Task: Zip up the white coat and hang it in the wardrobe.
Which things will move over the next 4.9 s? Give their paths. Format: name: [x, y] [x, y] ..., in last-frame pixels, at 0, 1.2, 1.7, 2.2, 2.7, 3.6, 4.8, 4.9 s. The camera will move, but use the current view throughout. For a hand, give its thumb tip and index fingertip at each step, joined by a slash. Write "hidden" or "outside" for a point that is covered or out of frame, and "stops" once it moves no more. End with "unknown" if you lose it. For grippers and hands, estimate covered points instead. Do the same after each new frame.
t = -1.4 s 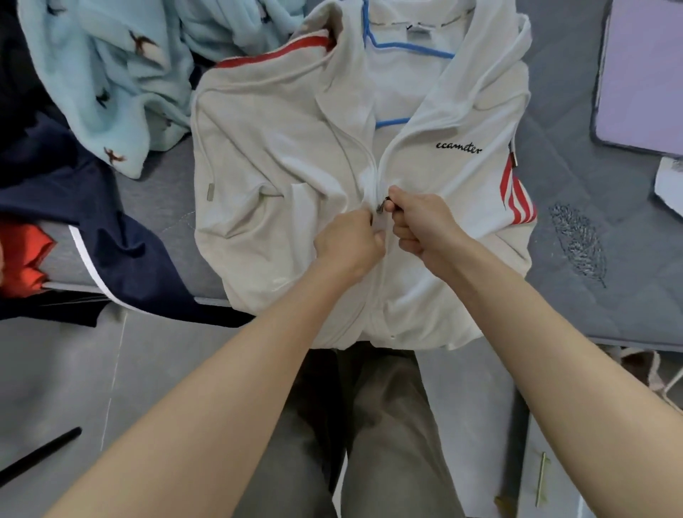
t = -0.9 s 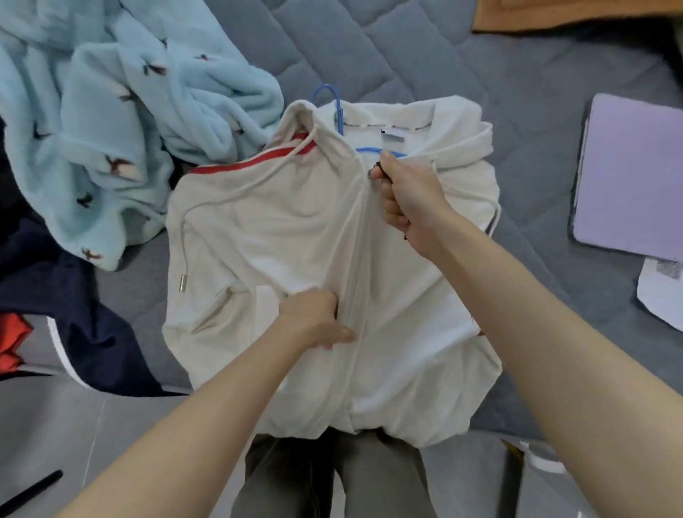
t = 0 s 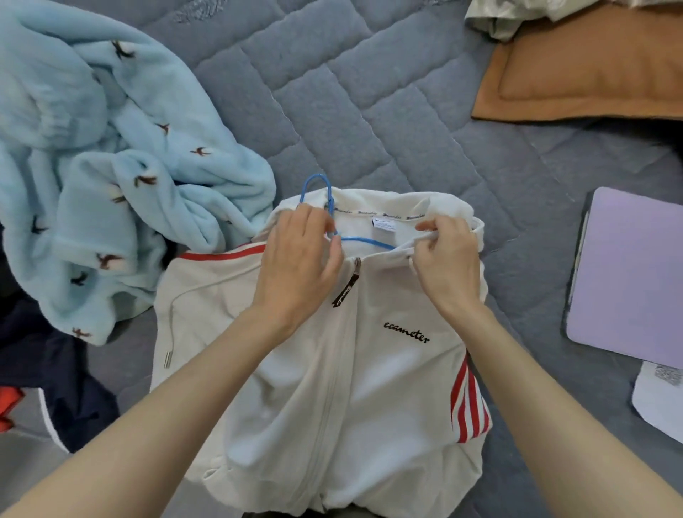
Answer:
white hooded coat with red stripes: [336, 358] [343, 450] outside hidden hidden hidden hidden hidden
blue hanger: [333, 226] [376, 264] hidden hidden hidden hidden hidden hidden
left hand: [335, 232]/[330, 234] [381, 285]/[374, 307] unknown
right hand: [433, 240]/[424, 225] [443, 367]/[461, 382] outside unknown

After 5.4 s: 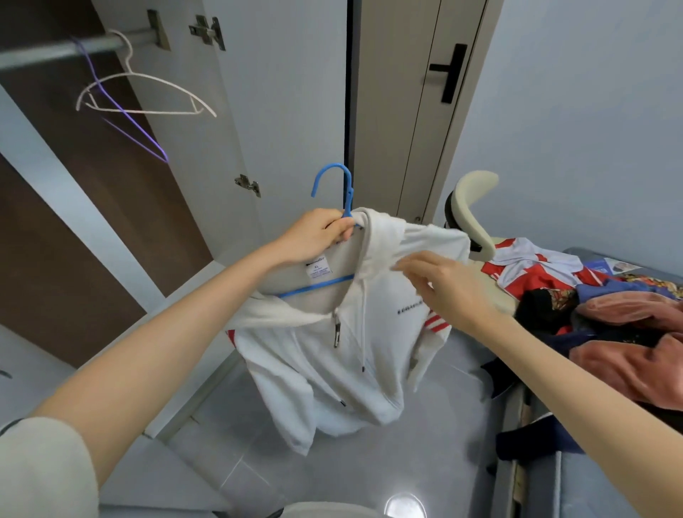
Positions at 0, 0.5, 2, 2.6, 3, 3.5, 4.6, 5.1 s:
white hooded coat with red stripes: [341, 336] [333, 324] [329, 307] [278, 278] [275, 255] [173, 228] [119, 203] [124, 206]
blue hanger: [348, 211] [361, 221] [306, 182] [288, 172] [202, 160] [100, 133] [66, 125] [66, 125]
left hand: [350, 216]/[341, 239] [341, 220]/[330, 212] [277, 186]/[270, 194] [253, 168]/[255, 170] [150, 174]/[143, 163] [106, 145]/[106, 183] [75, 135]/[52, 131] [155, 115]/[156, 104]
right hand: [411, 270]/[396, 264] [388, 243]/[403, 253] [418, 206]/[416, 220] [301, 179]/[295, 195] [219, 156]/[214, 166] [89, 132]/[82, 133] [82, 113]/[71, 110] [200, 130]/[195, 131]

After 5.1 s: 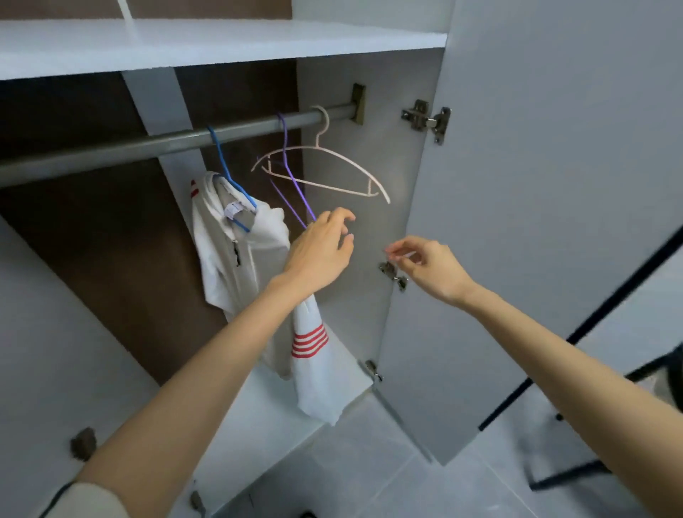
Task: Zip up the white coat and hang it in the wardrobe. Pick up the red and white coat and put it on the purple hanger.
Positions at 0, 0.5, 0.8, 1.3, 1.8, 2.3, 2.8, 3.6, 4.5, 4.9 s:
left hand: [349, 234]/[352, 216] [621, 435]/[622, 410] outside outside outside outside outside outside outside unknown
right hand: [396, 256]/[386, 253] outside/[670, 480] outside outside outside outside outside outside outside unknown

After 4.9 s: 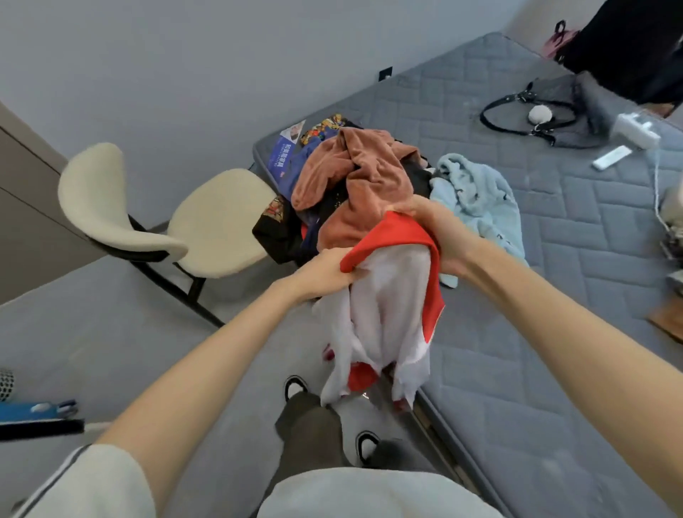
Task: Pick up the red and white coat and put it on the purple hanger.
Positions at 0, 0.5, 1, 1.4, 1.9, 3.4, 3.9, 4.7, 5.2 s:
red and white coat: [382, 304] [401, 365] [344, 407] [351, 459] outside outside stops
left hand: [368, 271]/[369, 274] [366, 286]/[358, 292] [292, 320]/[310, 310] [315, 348]/[337, 344] [442, 359]/[461, 331] [386, 298]/[386, 286] outside unknown
right hand: [386, 217]/[390, 220] [478, 327]/[468, 314] [468, 423]/[457, 416] outside outside [442, 307]/[425, 300] [77, 460]/[50, 474] unknown

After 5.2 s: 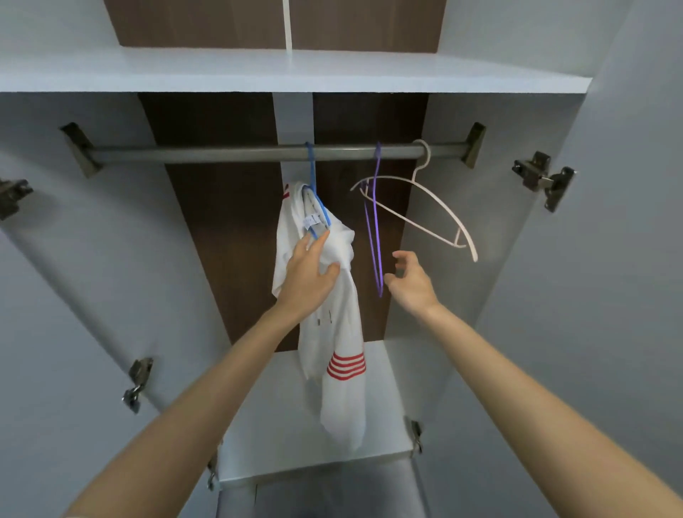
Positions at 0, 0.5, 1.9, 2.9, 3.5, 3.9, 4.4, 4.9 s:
purple hanger: [375, 230] [391, 219] [490, 428] outside hidden hidden hidden hidden
left hand: [342, 259]/[328, 227] [346, 224]/[351, 218] [476, 396]/[485, 388] outside unknown
right hand: [385, 274]/[393, 253] [392, 229]/[387, 230] outside unknown

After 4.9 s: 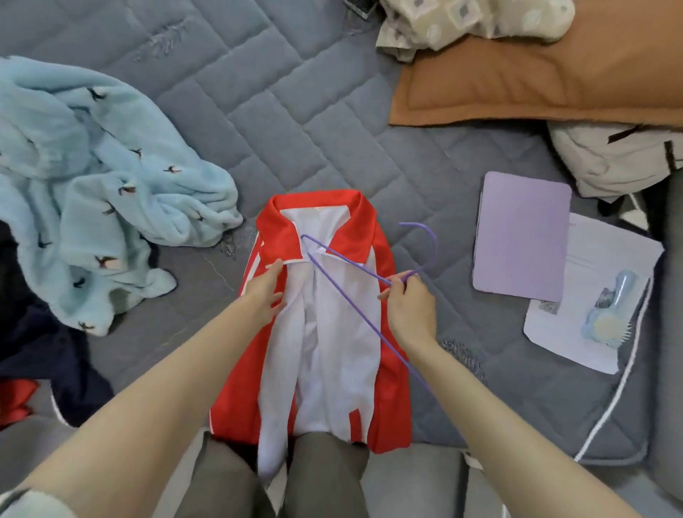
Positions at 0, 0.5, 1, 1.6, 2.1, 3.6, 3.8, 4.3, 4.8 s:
red and white coat: [320, 326] [318, 325] [299, 331] [293, 337] [297, 332] [283, 336] [285, 334] [276, 340] [280, 337]
purple hanger: [374, 294] [373, 272] [313, 265] [281, 258] [289, 269] [270, 234] stops
left hand: [284, 258]/[277, 268] [249, 229]/[258, 223] [223, 217]/[234, 218] [249, 294]/[237, 289] [306, 303]/[308, 294] [275, 338]/[252, 323] [273, 343]/[250, 329] [244, 276]/[244, 276] [255, 348]/[236, 326]
right hand: [399, 279]/[388, 284] [398, 236]/[393, 251] [308, 231]/[305, 237] [264, 239]/[262, 237] [336, 272]/[346, 274] [306, 319]/[305, 296] [300, 334]/[309, 311] [331, 269]/[327, 266] [304, 348]/[303, 334]

